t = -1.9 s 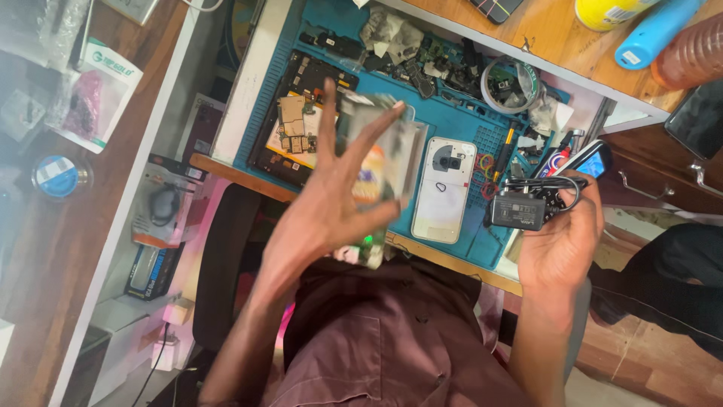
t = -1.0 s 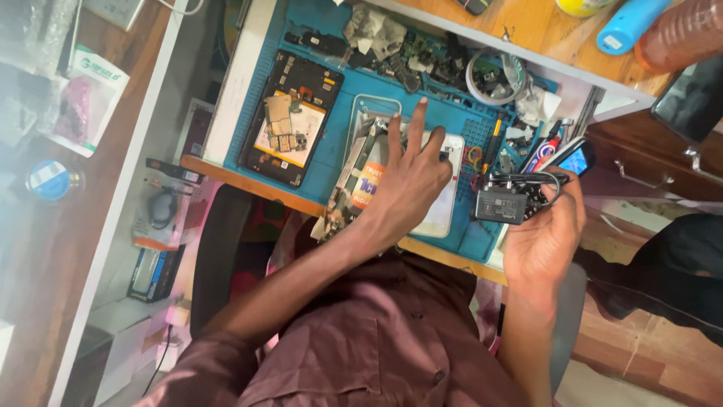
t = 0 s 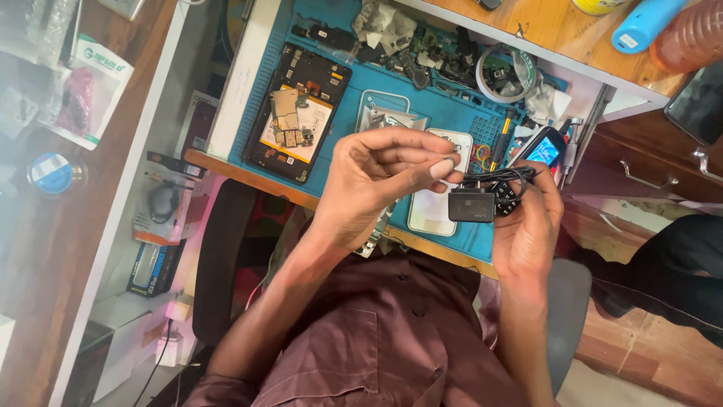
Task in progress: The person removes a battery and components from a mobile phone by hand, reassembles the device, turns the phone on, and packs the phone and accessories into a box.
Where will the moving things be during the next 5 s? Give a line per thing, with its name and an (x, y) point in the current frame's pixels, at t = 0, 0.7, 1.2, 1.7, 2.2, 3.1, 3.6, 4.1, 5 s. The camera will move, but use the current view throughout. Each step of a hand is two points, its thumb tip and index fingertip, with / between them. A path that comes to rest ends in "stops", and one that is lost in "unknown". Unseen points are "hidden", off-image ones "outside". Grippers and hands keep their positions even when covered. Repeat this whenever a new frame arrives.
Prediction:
black charger with coiled cable: (480, 201) (457, 198) (458, 205) (437, 213) (432, 212) (409, 211) stops
black keypad phone: (531, 167) (514, 163) (518, 168) (488, 177) (497, 183) (484, 191) (466, 161) stops
small black rubber band: (458, 149) (434, 141) hidden hidden hidden hidden (412, 201) (425, 192) (426, 188)
left hand: (440, 166)/(446, 145) (415, 155)/(424, 137) (326, 252)/(341, 240) (340, 276)/(347, 270) (329, 278)/(339, 272) (379, 210)/(384, 160) (407, 217)/(409, 133) (412, 215)/(426, 156) (419, 199)/(419, 179)
right hand: (520, 180)/(519, 172) (510, 181)/(508, 173) (518, 178)/(517, 171) (480, 186)/(481, 180) (470, 207)/(524, 137) (490, 199)/(506, 164) (430, 214)/(421, 192) (433, 216)/(429, 202) (446, 190)/(439, 183)

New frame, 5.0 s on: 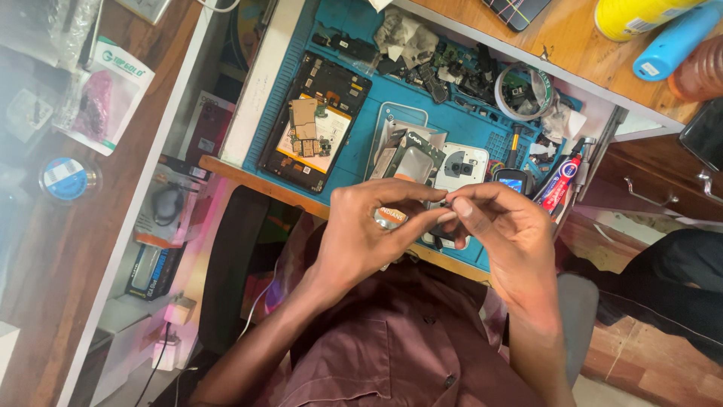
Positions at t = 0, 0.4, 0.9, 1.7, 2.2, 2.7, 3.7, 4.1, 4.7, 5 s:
camouflage phone box: (407, 167) (407, 167) (407, 167) (407, 167) (407, 167) (407, 167) (400, 137) (424, 134) (440, 184) (438, 192)
small black rubber band: (445, 203) (452, 201) (459, 200) (456, 201) (453, 199) (453, 197) (429, 183) (447, 174) (471, 162) (486, 165)
left hand: (440, 215)/(440, 194) (446, 214)/(446, 189) (448, 210)/(447, 199) (447, 206)/(453, 200) (434, 194)/(440, 185) (415, 190)/(406, 152) (378, 127)/(366, 103) (434, 188)/(361, 71) (449, 223)/(457, 159) (429, 227)/(448, 174)
right hand: (463, 206)/(455, 198) (471, 203)/(463, 194) (476, 208)/(470, 199) (476, 208)/(469, 198) (466, 205)/(463, 192) (467, 205)/(465, 193) (444, 195)/(449, 180) (474, 170)/(487, 152) (487, 169)/(492, 152) (463, 185)/(469, 161)

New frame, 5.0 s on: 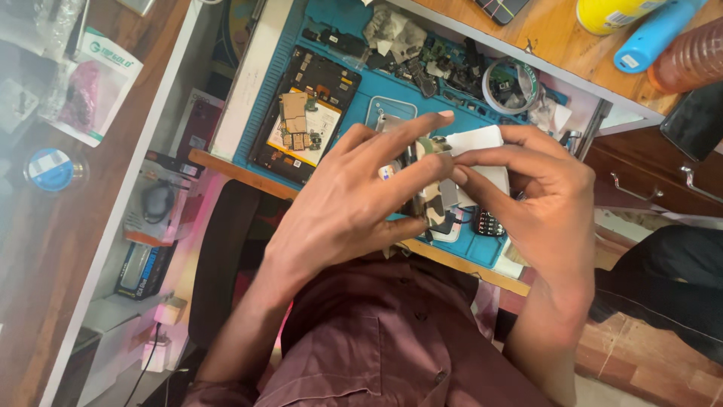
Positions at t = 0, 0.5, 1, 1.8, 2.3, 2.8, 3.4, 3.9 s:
camouflage phone box: (429, 181) (421, 170) (415, 171) (326, 188) (397, 228) (400, 254) (448, 270) (427, 268)
black charger with coiled cable: (445, 224) (445, 224) (473, 212) (576, 188) (466, 199) (449, 250) (483, 263) hidden
small black rubber band: (478, 156) (499, 161) hidden hidden hidden hidden hidden hidden
left hand: (422, 219)/(440, 163) (422, 211)/(423, 169) (430, 219)/(411, 168) (307, 212)/(311, 158) (407, 258)/(401, 203) (431, 313)/(427, 231) (468, 331)/(474, 240) (432, 339)/(451, 226)
right hand: (456, 175)/(461, 151) (492, 185)/(501, 160) (467, 211)/(478, 187) (595, 198)/(565, 170) (458, 234)/(483, 163) (491, 278)/(431, 264) (514, 296)/(486, 257) (491, 297)/(453, 280)

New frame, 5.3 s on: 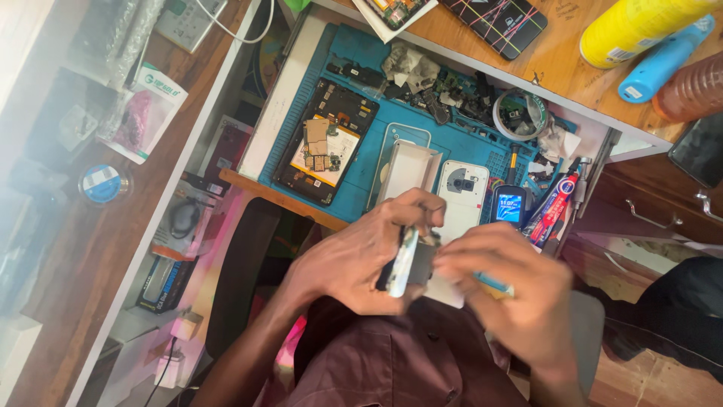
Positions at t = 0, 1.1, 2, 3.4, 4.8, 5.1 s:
camouflage phone box: (407, 262) (399, 255) (400, 227) (393, 246) (407, 252) (407, 252)
white cardboard tray: (409, 175) (547, 207) (510, 248) (501, 241) (515, 260) (530, 281)
left hand: (413, 293)/(413, 243) (398, 273)/(405, 222) (417, 250)/(413, 196) (406, 276)/(416, 225) (400, 290)/(427, 208) (387, 288)/(429, 207)
right hand: (450, 267)/(454, 255) (537, 199)/(524, 174) (608, 341)/(589, 175) (546, 246)/(531, 184) (577, 242)/(506, 182) (581, 323)/(549, 201)

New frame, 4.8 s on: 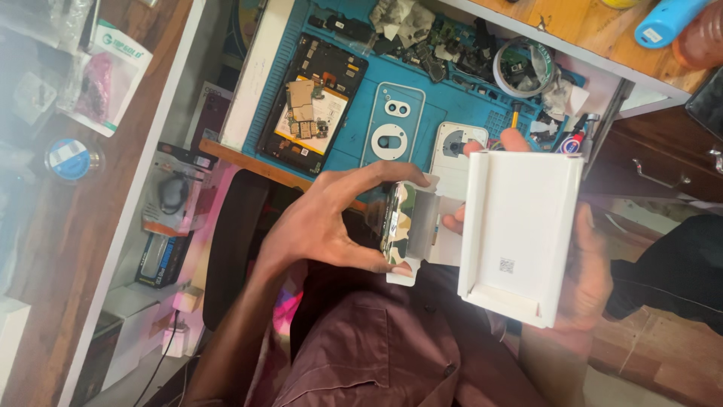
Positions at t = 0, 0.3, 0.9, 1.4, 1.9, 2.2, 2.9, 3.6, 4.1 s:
camouflage phone box: (401, 226) (400, 226) (398, 216) (389, 201) (390, 196) (395, 198) (413, 203) (410, 193) (418, 193)
white cardboard tray: (520, 235) (536, 261) (590, 265) (492, 224) (474, 223) (465, 224) (481, 227) (477, 208) (482, 210)
left hand: (394, 267)/(422, 177) (379, 265)/(424, 176) (389, 247)/(407, 167) (398, 240)/(402, 156) (403, 242)/(402, 153) (404, 242)/(406, 158) (415, 251)/(424, 157) (408, 245)/(418, 146) (415, 234)/(435, 141)
right hand: (593, 212)/(512, 145) (593, 302)/(561, 164) (505, 307)/(599, 178) (483, 262)/(592, 165) (468, 252)/(553, 178) (448, 245)/(526, 183) (448, 242)/(526, 174) (438, 245)/(533, 170) (433, 256)/(525, 172)

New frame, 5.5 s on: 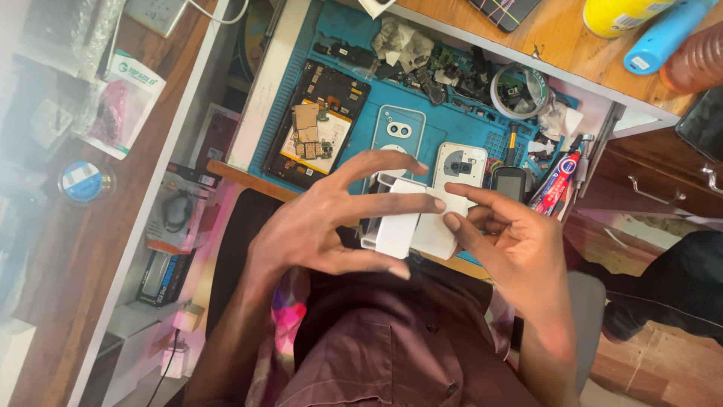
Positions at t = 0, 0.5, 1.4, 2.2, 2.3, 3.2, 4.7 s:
camouflage phone box: (384, 220) (398, 222) (457, 217) (426, 201) (419, 197) (298, 183) (269, 174)
black charger with coiled cable: hidden hidden (386, 205) (361, 190) (355, 190) hidden (530, 205)
white cardboard tray: (393, 220) (416, 222) hidden hidden hidden (468, 191) (449, 198)
left hand: (398, 274)/(428, 203) (413, 276)/(445, 187) (407, 250)/(459, 140) (381, 234)/(368, 120) (370, 236)/(346, 111) (250, 212)/(213, 81) (216, 138)/(234, 69)
right hand: (451, 224)/(451, 187) (460, 218)/(464, 176) (548, 228)/(519, 196) (543, 210)/(522, 198) (552, 206)/(526, 188) (461, 221)/(458, 197) (512, 212)/(518, 174)

